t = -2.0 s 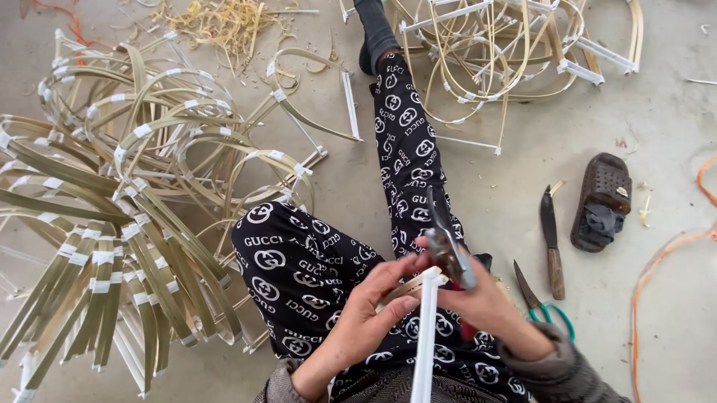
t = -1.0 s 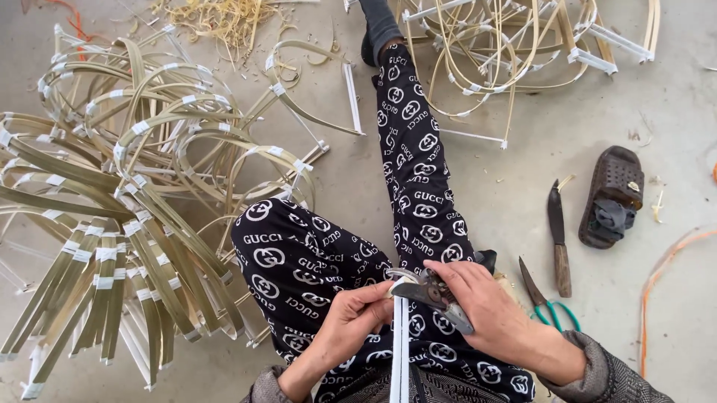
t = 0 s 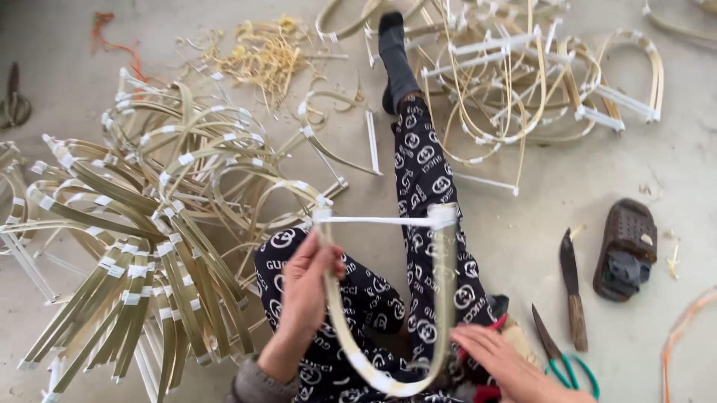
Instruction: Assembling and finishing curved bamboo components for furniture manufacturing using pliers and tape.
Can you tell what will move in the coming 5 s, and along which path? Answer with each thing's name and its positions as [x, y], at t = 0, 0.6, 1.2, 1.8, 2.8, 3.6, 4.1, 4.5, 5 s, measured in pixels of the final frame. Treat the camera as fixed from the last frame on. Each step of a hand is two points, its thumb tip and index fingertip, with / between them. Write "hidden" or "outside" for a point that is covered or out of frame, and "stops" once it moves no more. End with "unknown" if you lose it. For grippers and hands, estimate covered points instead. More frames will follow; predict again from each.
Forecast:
red-handled pruning shears: [479, 356] [493, 335] [462, 361] [510, 315] [493, 287] [525, 309] [468, 313] [440, 307] [466, 330]
U-shaped bamboo frame with white crossbar: [388, 297] [533, 150] stops
U-shaped bamboo frame with white crossbar: [338, 132] [338, 132] [342, 146] [402, 266] [419, 344] [406, 371] [367, 311] [390, 365] [379, 379]
left hand: [327, 246]/[333, 229] [367, 175]/[370, 157] [317, 169]/[325, 160] [340, 345]/[360, 337] [369, 319]/[414, 332] [401, 315]/[416, 303] [303, 268]/[295, 234] [395, 358]/[417, 354] [387, 314]/[398, 301]
right hand: outside/[448, 330] [520, 224]/[512, 200] [480, 359]/[457, 333] [502, 347]/[482, 298] [461, 301]/[461, 271] [512, 297]/[529, 261] [444, 354]/[437, 304] [420, 326]/[412, 302] [441, 348]/[436, 308]

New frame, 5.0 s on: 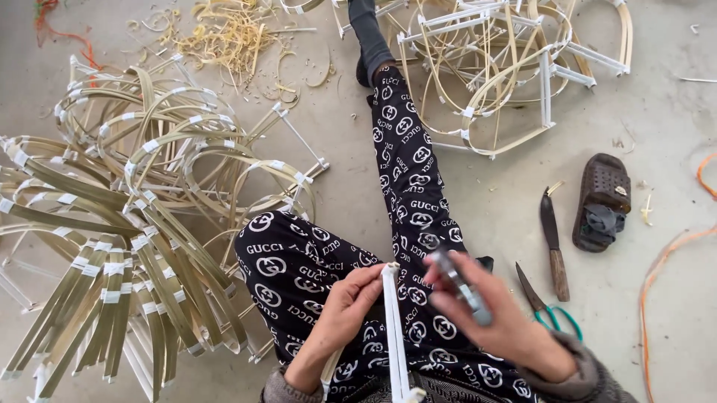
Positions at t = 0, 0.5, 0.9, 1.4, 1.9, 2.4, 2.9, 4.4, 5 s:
red-handled pruning shears: [457, 285] [443, 293] [455, 325] stops
wooden-handled knife: [553, 244] [553, 244] [553, 244] [534, 225] [516, 316] [495, 329] [504, 347] [448, 373] [438, 379]
U-shaped bamboo frame with white crossbar: [375, 341] [366, 333] [386, 281] [391, 273] [398, 262] [386, 254] [464, 302] [483, 328] [468, 331]
left hand: [378, 279]/[388, 266] [363, 276]/[372, 262] [359, 242]/[362, 222] unknown
right hand: [434, 304]/[427, 266] [451, 319]/[445, 266] [530, 239]/[536, 217] [529, 232]/[536, 222] [501, 279]/[482, 241] [449, 269]/[433, 247] [440, 286]/[422, 265] [419, 343]/[409, 313] [414, 352]/[398, 323]

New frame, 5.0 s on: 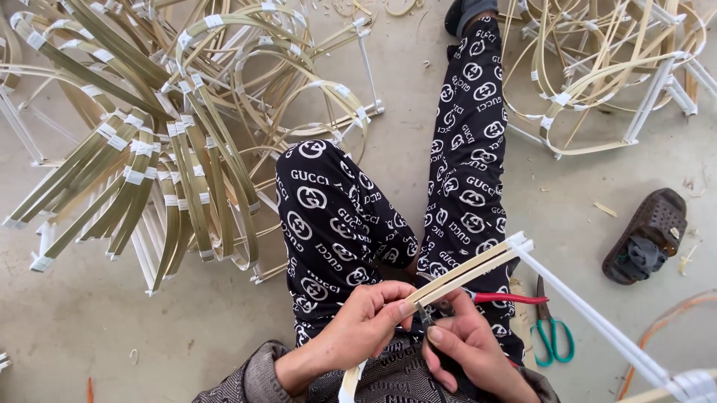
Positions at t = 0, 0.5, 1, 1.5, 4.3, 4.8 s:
wooden-handled knife: [450, 360] [466, 353] [476, 350] [521, 365] hidden hidden
U-shaped bamboo frame with white crossbar: [510, 330] [507, 330] [505, 325] [474, 265] hidden hidden
left hand: [409, 302]/[426, 304] [402, 304]/[419, 302] [402, 298]/[417, 301] [376, 268]/[401, 275] unknown
right hand: [436, 329]/[425, 295] [447, 319]/[433, 293] [459, 301]/[446, 273] [490, 270]/[498, 249] unknown

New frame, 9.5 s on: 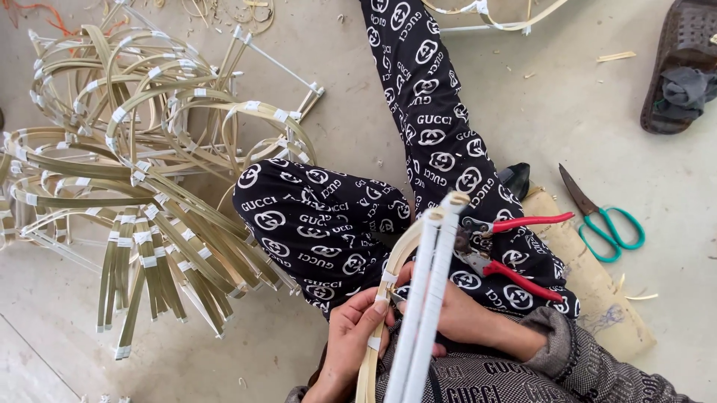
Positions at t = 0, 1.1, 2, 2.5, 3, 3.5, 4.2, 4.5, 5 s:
wooden-handled knife: [457, 343] [450, 339] [460, 340] [451, 336] [452, 335] [437, 308] [500, 123] [552, 151] [573, 155]
U-shaped bamboo frame with white crossbar: [409, 305] [390, 288] [407, 293] [391, 286] [385, 284] [394, 241] [301, 165] [360, 104] outside
left hand: [383, 303]/[395, 294] [384, 315]/[392, 303] [381, 297]/[396, 288] [384, 305]/[394, 293] [386, 301]/[397, 303] [394, 297]/[402, 302] [395, 229]/[409, 193] [368, 190]/[361, 158] [284, 131]/[236, 122]
right hand: [402, 305]/[395, 287] [405, 305]/[391, 293] [405, 298]/[393, 282] [404, 299]/[390, 280] [407, 302]/[391, 276] [424, 323]/[421, 266] [472, 127]/[480, 78] [519, 117]/[532, 82] outside

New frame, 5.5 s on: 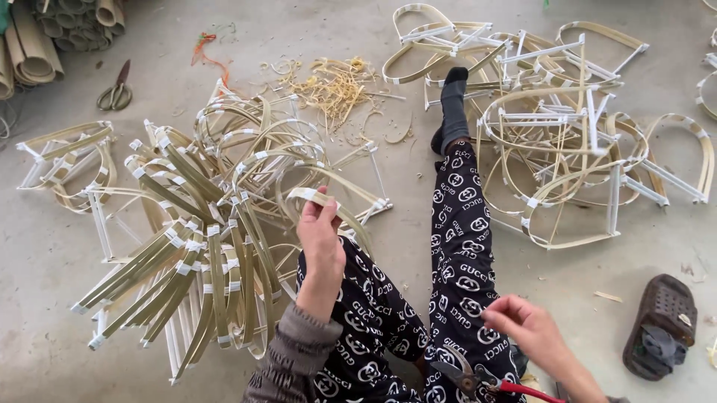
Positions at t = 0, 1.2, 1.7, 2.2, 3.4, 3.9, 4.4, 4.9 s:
red-handled pruning shears: [484, 383] [484, 383] [497, 401] [525, 384] [479, 396] [478, 397] [497, 345] [493, 335]
U-shaped bamboo frame with white crossbar: [327, 222] [458, 318] [440, 338] [361, 369] outside outside [368, 399] [423, 383]
left hand: [335, 202]/[331, 190] [432, 292]/[443, 276] [418, 261]/[420, 239] [429, 310]/[442, 300] [441, 369]/[459, 364] [445, 382]/[461, 376] [393, 315]/[405, 300] [441, 353]/[468, 331]
right hand: [494, 312]/[490, 311] [506, 311]/[496, 302] outside/[489, 375] outside/[522, 366] outside/[486, 353] outside/[483, 353] [480, 357]/[485, 349] [474, 342]/[470, 324]

